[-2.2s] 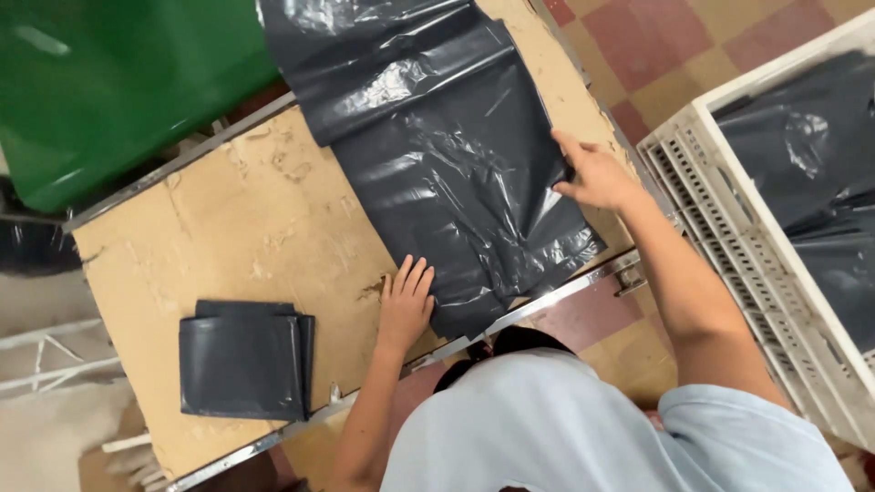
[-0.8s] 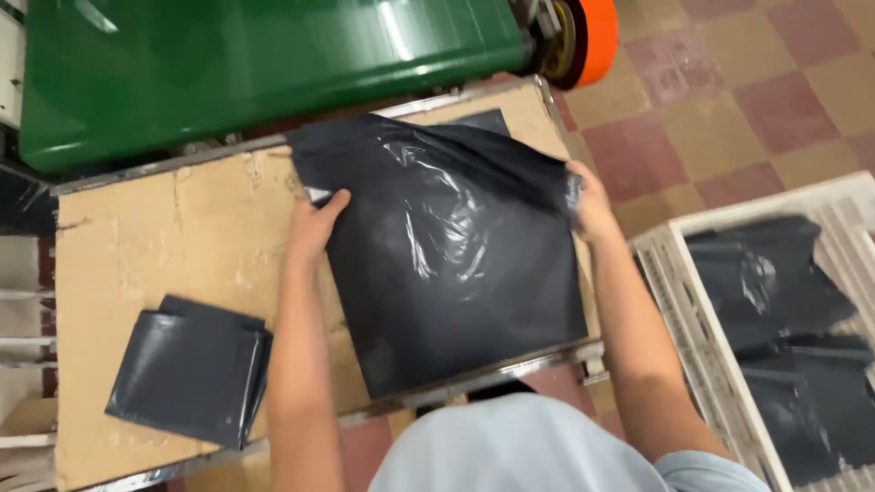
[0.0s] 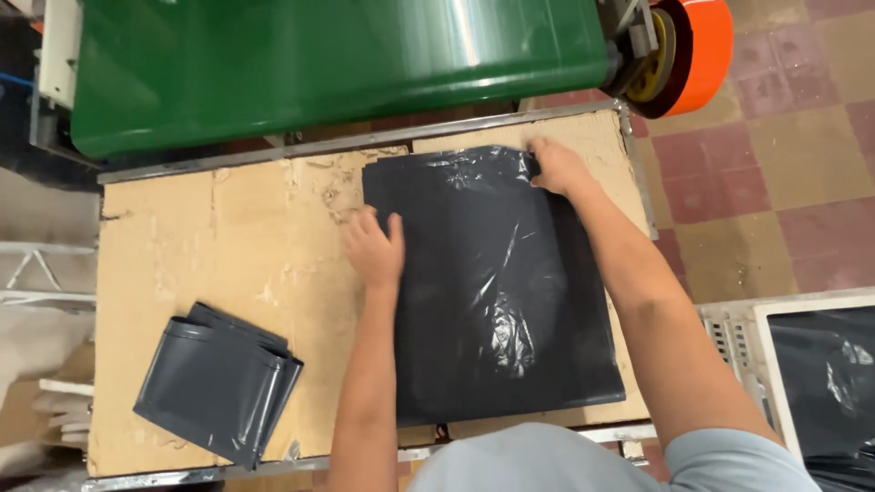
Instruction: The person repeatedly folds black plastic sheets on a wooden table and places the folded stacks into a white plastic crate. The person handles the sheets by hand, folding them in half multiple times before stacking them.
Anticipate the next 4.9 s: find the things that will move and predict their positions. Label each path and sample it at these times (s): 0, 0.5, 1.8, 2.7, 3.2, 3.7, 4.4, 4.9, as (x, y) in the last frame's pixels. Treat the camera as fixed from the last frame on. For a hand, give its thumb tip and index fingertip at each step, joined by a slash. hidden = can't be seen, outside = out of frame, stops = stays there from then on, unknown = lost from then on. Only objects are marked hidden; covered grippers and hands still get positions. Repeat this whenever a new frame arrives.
black plastic sheet: (492, 287) (470, 353) (508, 353) outside outside (147, 405) (152, 428) (178, 427)
folded black plastic sheet: (219, 385) (219, 385) (219, 385) (219, 385) (219, 385) (222, 432) (199, 408) (203, 411)
left hand: (399, 219)/(377, 216) (358, 271)/(398, 267) (439, 302)/(439, 311) (393, 473)/(379, 482) (149, 390)/(132, 383) (131, 358)/(156, 348) (173, 390)/(140, 364) (202, 347)/(186, 324)
right hand: (534, 184)/(529, 144) (565, 336)/(564, 341) (546, 395)/(537, 388) (519, 463)/(547, 386) outside (239, 391)/(268, 380) (217, 451)/(216, 414) (188, 473)/(193, 432)

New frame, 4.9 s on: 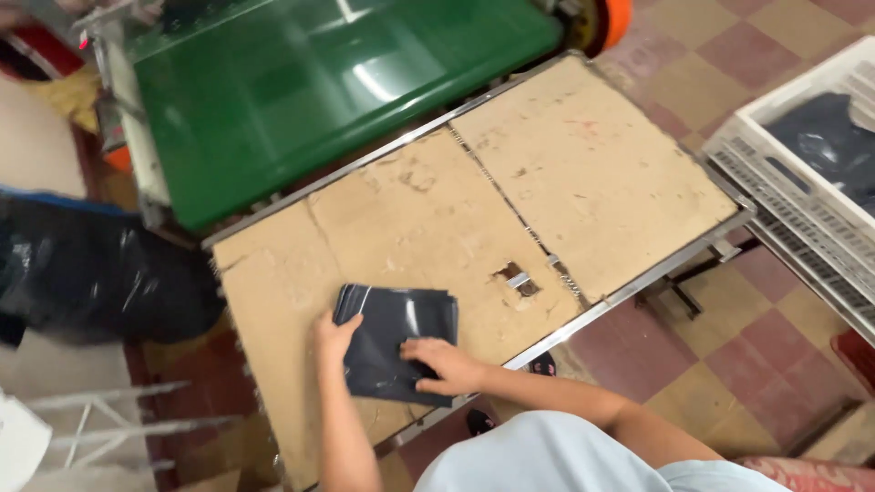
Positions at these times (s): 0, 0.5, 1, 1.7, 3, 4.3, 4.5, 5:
black plastic sheet: (396, 342) (639, 247) outside outside outside hidden hidden hidden
folded black plastic sheet: (396, 347) (600, 264) outside (861, 277) hidden hidden hidden hidden
left hand: (362, 316)/(335, 312) (589, 228)/(545, 189) (812, 231)/(820, 232) outside (758, 226)/(758, 231) (413, 315)/(412, 321) stops
right hand: (416, 386)/(402, 357) (608, 265)/(603, 242) outside outside (815, 201)/(819, 180) (579, 255)/(589, 231) stops

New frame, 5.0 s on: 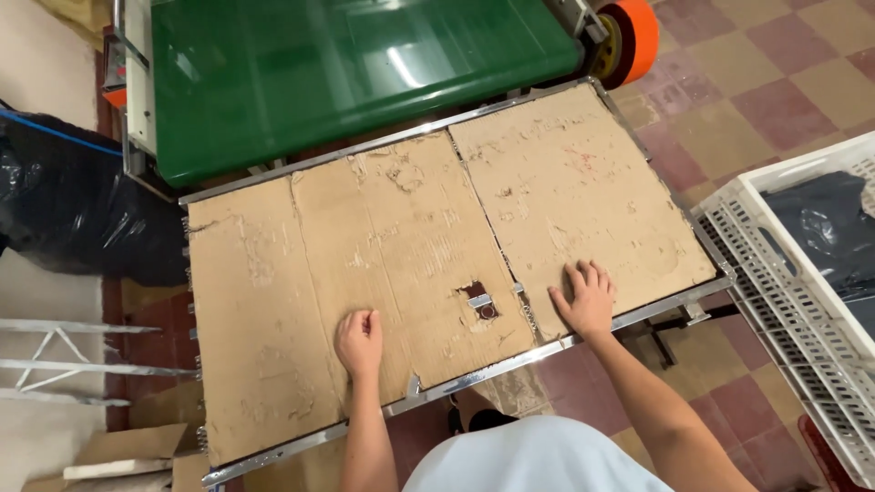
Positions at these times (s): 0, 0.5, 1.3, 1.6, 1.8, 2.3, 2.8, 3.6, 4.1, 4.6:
black plastic sheet: hidden hidden outside outside (253, 23) (182, 251) (263, 349) (276, 302) (237, 339) (206, 414)
black plastic sheet: hidden hidden outside outside (455, 33) (557, 195) stops
left hand: (375, 313)/(372, 318) (361, 282)/(363, 288) (293, 164)/(310, 169) (269, 166)/(293, 169) (275, 182)/(288, 186) (309, 367)/(337, 360) (300, 343)/(283, 335) (368, 286)/(336, 260) (332, 375)/(310, 347) (251, 408)/(242, 391)
right hand: (550, 288)/(566, 265) (540, 254)/(545, 246) (497, 128)/(492, 133) (496, 92)/(488, 118) (489, 110)/(495, 125) (498, 280)/(460, 290) (401, 336)/(407, 310) (433, 372)/(452, 349) (409, 361)/(421, 334) (400, 275)/(394, 261)

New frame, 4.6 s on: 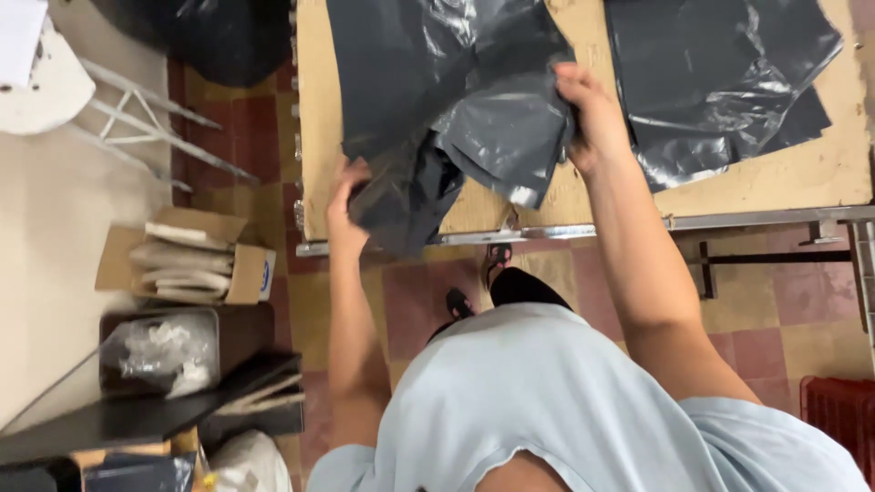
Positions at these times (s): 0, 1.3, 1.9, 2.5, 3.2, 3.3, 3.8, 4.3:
black plastic sheet: (444, 116) outside (426, 54) (425, 26) (428, 48) (422, 55) (435, 106) (446, 125)
left hand: (370, 192)/(364, 172) (336, 75)/(317, 93) (360, 207)/(359, 214) (444, 134)/(427, 95) (376, 43)/(411, 69) (370, 43)/(406, 68) (298, 84)/(352, 89) (376, 124)/(345, 106)
right hand: (564, 91)/(563, 71) (533, 43)/(545, 37) (556, 172)/(563, 173) (456, 84)/(445, 61) outside (475, 9)/outside (518, 74)/(514, 65) (500, 167)/(496, 120)

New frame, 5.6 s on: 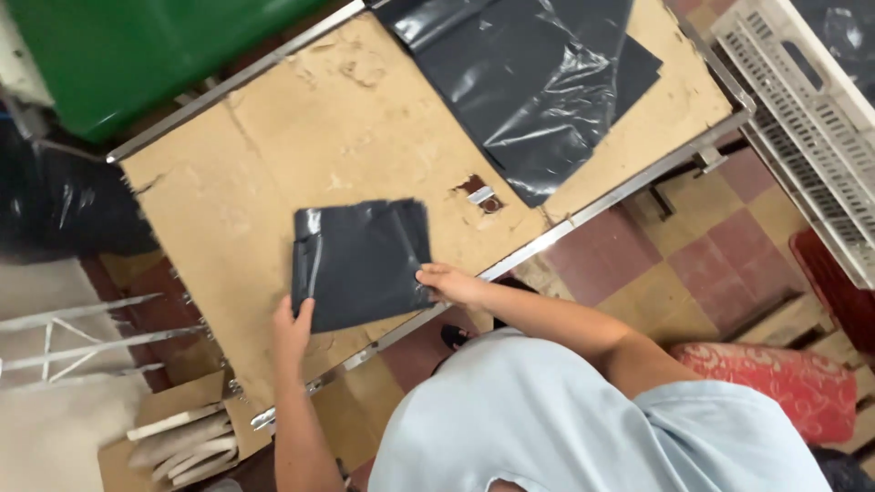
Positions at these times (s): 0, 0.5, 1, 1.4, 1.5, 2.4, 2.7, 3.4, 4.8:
black plastic sheet: (361, 264) (339, 301) stops
black plastic sheet: (533, 75) (502, 71) (530, 50) (610, 151) (604, 156) (512, 129) (509, 134) (542, 169) (521, 159)
left hand: (310, 303)/(302, 301) (532, 196)/(511, 138) (545, 150)/(565, 131) (675, 259)/(702, 233) (662, 255)/(669, 226) (437, 110)/(433, 117) (440, 111)/(423, 110) (432, 119)/(476, 114) (511, 204)/(483, 170)
right hand: (427, 274)/(419, 273) (644, 1)/outside outside (832, 128)/(813, 108) (852, 129)/(809, 124) (578, 37)/(597, 29) (557, 25)/(579, 9) (655, 99)/(654, 90) (601, 110)/(597, 79)

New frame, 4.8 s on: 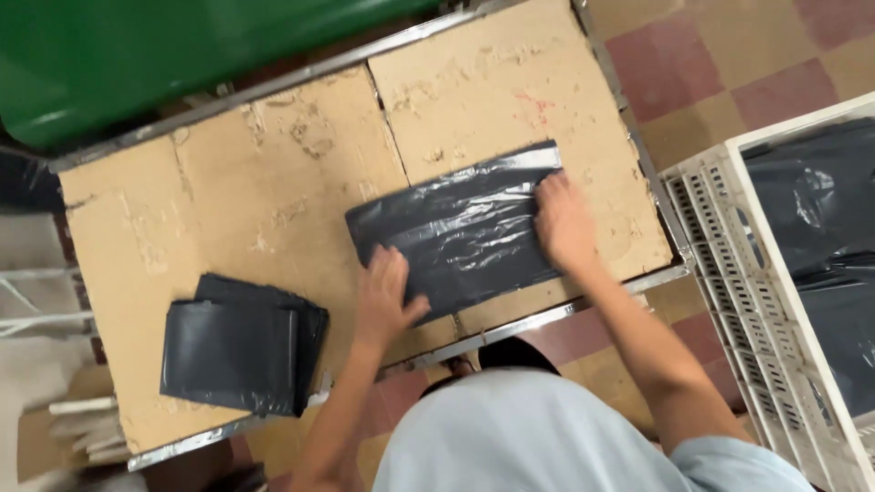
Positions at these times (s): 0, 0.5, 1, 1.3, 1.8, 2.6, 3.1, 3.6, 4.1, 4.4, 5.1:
black plastic sheet: (242, 346) (242, 346) (242, 346) (242, 346) (242, 346) (242, 343) (242, 336) (255, 319) (287, 353) (403, 334) outside
black plastic sheet: (462, 230) (459, 268) (482, 239) (489, 261) (382, 286) (269, 315) (220, 343) (238, 326) (269, 363) (396, 347) outside
left hand: (420, 289)/(396, 250) (433, 254)/(449, 279) (425, 232)/(401, 229) (442, 253)/(427, 250) (256, 319)/(243, 313) (166, 317)/(165, 311) (176, 343)/(146, 331) (209, 304)/(179, 288) (261, 338)/(241, 322) (373, 321)/(291, 299) (681, 296)/(681, 301)
right hand: (534, 215)/(534, 184) (496, 318)/(485, 311) (543, 254)/(548, 252) (519, 216)/(518, 202) (397, 267)/(395, 260) (294, 293)/(288, 283) (253, 339)/(228, 313) (258, 421)/(218, 401) (281, 351)/(276, 291) (425, 324)/(424, 331) outside

